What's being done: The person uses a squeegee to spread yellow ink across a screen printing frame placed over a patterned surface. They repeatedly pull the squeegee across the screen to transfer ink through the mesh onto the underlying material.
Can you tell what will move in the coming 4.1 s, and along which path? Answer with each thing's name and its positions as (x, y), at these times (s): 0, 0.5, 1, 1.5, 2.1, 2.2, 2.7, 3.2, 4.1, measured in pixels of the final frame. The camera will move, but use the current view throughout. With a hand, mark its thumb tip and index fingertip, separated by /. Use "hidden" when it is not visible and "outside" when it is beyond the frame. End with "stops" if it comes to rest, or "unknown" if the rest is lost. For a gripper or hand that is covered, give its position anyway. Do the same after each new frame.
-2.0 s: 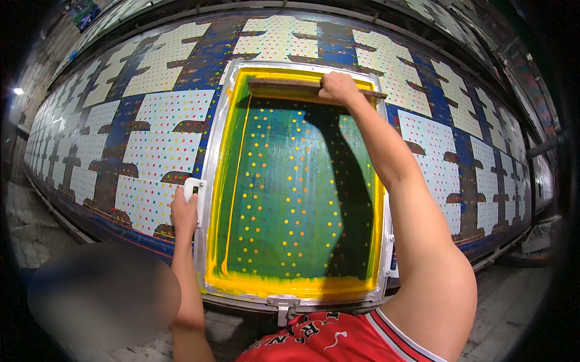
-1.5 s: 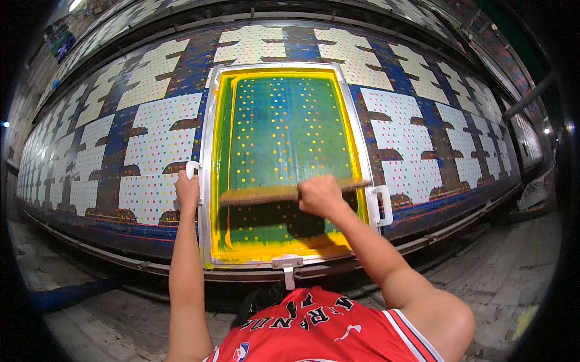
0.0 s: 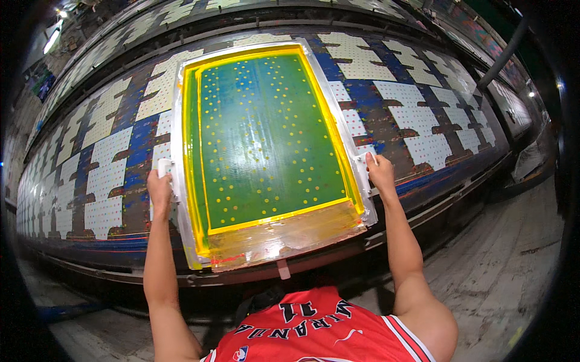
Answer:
aluminum screen printing frame with green mesh: (265, 145) (320, 145) (333, 147) (328, 149) (330, 150) (331, 150) (331, 148) (326, 145) (322, 143)
wooden squeegee: (286, 237) (286, 237) (286, 237) (350, 228) (355, 216) (357, 217) (351, 193) (317, 102) (303, 72)
left hand: (168, 175)/(166, 175) (228, 178)/(223, 177) (240, 176)/(234, 175) (245, 175)/(237, 176) (250, 172)/(242, 172) (250, 172)/(243, 171) (250, 174)/(242, 173) (251, 181)/(243, 182) (252, 182)/(245, 183)
right hand: (366, 155)/(368, 163) (404, 162)/(403, 172) (409, 163)/(409, 171) (387, 216)/(387, 195) (374, 213)/(366, 204) (377, 213)/(376, 208) (367, 197)/(369, 191) (329, 100)/(328, 97) (310, 67)/(311, 65)

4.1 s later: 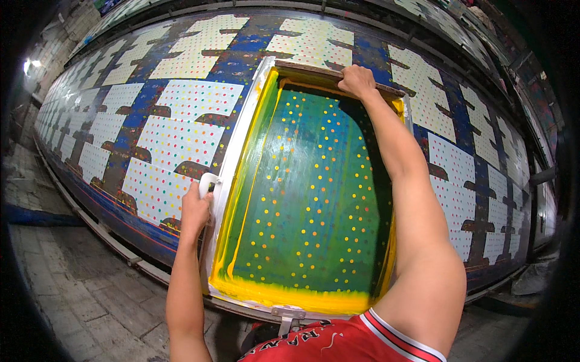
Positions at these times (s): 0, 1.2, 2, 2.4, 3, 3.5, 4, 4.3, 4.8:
wooden squeegee: (341, 84) (304, 280) (339, 196) (344, 105) (349, 87) (344, 107) (328, 189) (311, 248) (302, 277)
left hand: (210, 194)/(203, 192) (214, 180)/(209, 175) (212, 182)/(206, 178) (208, 189)/(204, 185) (209, 192)/(203, 188) (207, 190)/(202, 186) (208, 186)/(203, 185) (208, 183)/(204, 181) (208, 181)/(206, 177)
right hand: (346, 82)/(350, 80) (307, 308)/(312, 304) (353, 218)/(355, 216) (351, 111)/(354, 108) (356, 86)/(358, 85) (353, 110)/(356, 107) (341, 205)/(343, 202) (319, 278)/(323, 272) (286, 320)/(313, 301)

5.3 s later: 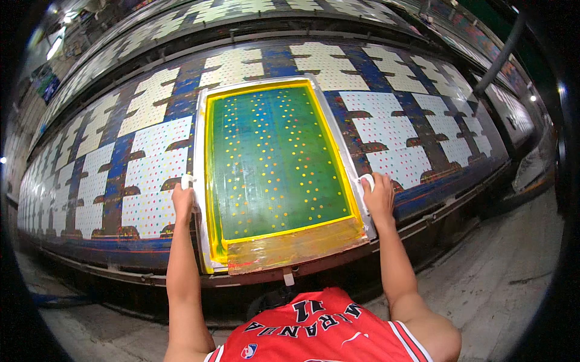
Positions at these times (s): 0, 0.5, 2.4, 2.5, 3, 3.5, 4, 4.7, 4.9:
aluminum screen printing frame with green mesh: (275, 167) (290, 157) (390, 143) (389, 143) (389, 145) (391, 146) (388, 141) (377, 138) (376, 140)
left hand: (189, 190)/(187, 187) (182, 172)/(180, 172) (325, 166)/(316, 167) (324, 166)/(316, 167) (319, 166)/(314, 164) (325, 165)/(319, 163) (325, 161)/(316, 160) (313, 167)/(304, 166) (310, 170)/(301, 169)
right hand: (364, 177)/(374, 176) (372, 170)/(374, 173) (444, 158)/(442, 162) (444, 158)/(441, 162) (441, 158)/(440, 161) (442, 160)/(440, 160) (447, 152)/(444, 158) (445, 143)/(440, 148) (445, 144)/(441, 149)

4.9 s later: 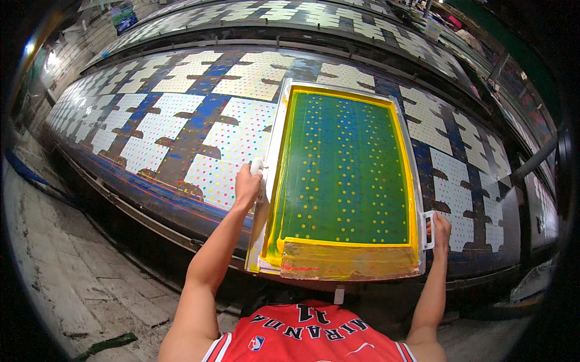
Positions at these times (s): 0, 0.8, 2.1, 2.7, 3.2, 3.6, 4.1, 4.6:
aluminum screen printing frame with green mesh: (343, 174) (352, 157) (355, 162) (365, 157) (367, 169) (369, 173) (368, 173) (365, 177)
left hand: (260, 175)/(255, 171) (252, 114)/(248, 120) (261, 107)/(258, 116) (269, 138)/(264, 134) (275, 158)/(271, 157) (275, 164)/(271, 163) stops
right hand: (436, 213)/(430, 218) (434, 234)/(426, 234) (419, 257)/(415, 260) (435, 205)/(437, 203) (432, 217)/(432, 216) (435, 219)/(435, 218) (437, 219)/(436, 218) (432, 219)/(435, 218)

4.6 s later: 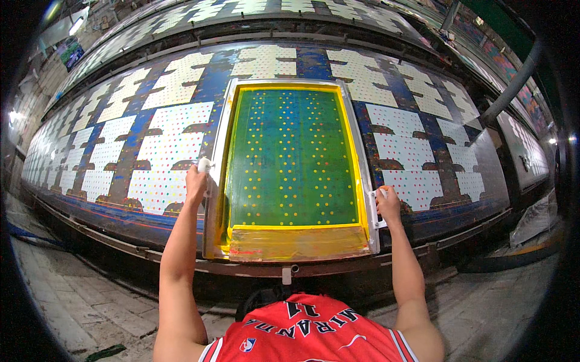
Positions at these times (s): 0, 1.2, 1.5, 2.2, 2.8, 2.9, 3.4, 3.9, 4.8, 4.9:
wooden squeegee: (298, 243) (305, 235) (305, 245) (293, 137) (292, 96) (293, 94) (294, 119) (296, 223) (297, 249) (297, 249)
left hand: (203, 172)/(203, 170) (207, 171)/(207, 168) (207, 172)/(207, 168) (207, 181)/(201, 181) (206, 182)/(199, 185) (206, 183)/(199, 185) (205, 182)/(200, 184) (202, 174)/(204, 171) (200, 174)/(200, 168) (200, 174)/(200, 167)
right hand: (377, 190)/(381, 188) (314, 239)/(312, 231) (306, 253)/(308, 248) (295, 139)/(297, 136) (295, 97)/(295, 94) (296, 94)/(296, 92) (297, 117)/(299, 114) (298, 229)/(300, 225) (385, 196)/(393, 193) (383, 195)/(387, 197)

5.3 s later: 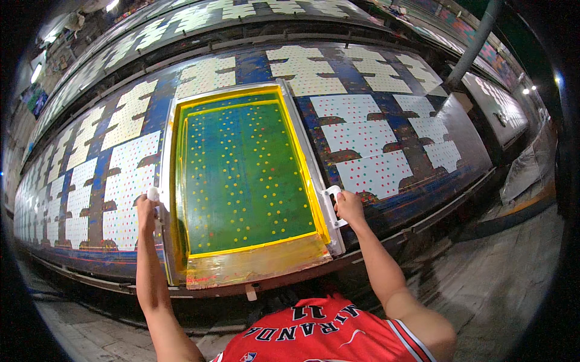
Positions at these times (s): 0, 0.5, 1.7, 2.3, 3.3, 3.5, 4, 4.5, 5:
aluminum screen printing frame with green mesh: (246, 179) (312, 149) (359, 148) (363, 148) (360, 154) (358, 155) (359, 157) (359, 154) (355, 153)
wooden squeegee: (258, 263) (258, 263) (258, 263) (258, 263) (380, 218) (381, 212) (385, 207) (375, 195) (338, 116)
left hand: (153, 200)/(155, 198) (210, 173)/(207, 170) (281, 177)/(276, 177) (288, 176)/(281, 175) (290, 176)/(284, 175) (287, 175)/(282, 174) (288, 171)/(284, 170) (289, 176)/(283, 177) (293, 181)/(287, 185)
right hand: (337, 194)/(337, 203) (398, 159)/(398, 170) (430, 164)/(428, 174) (431, 164)/(429, 174) (412, 225)/(406, 217) (409, 215)/(406, 206) (407, 206)/(404, 202) (395, 194)/(395, 190) (357, 114)/(356, 112)

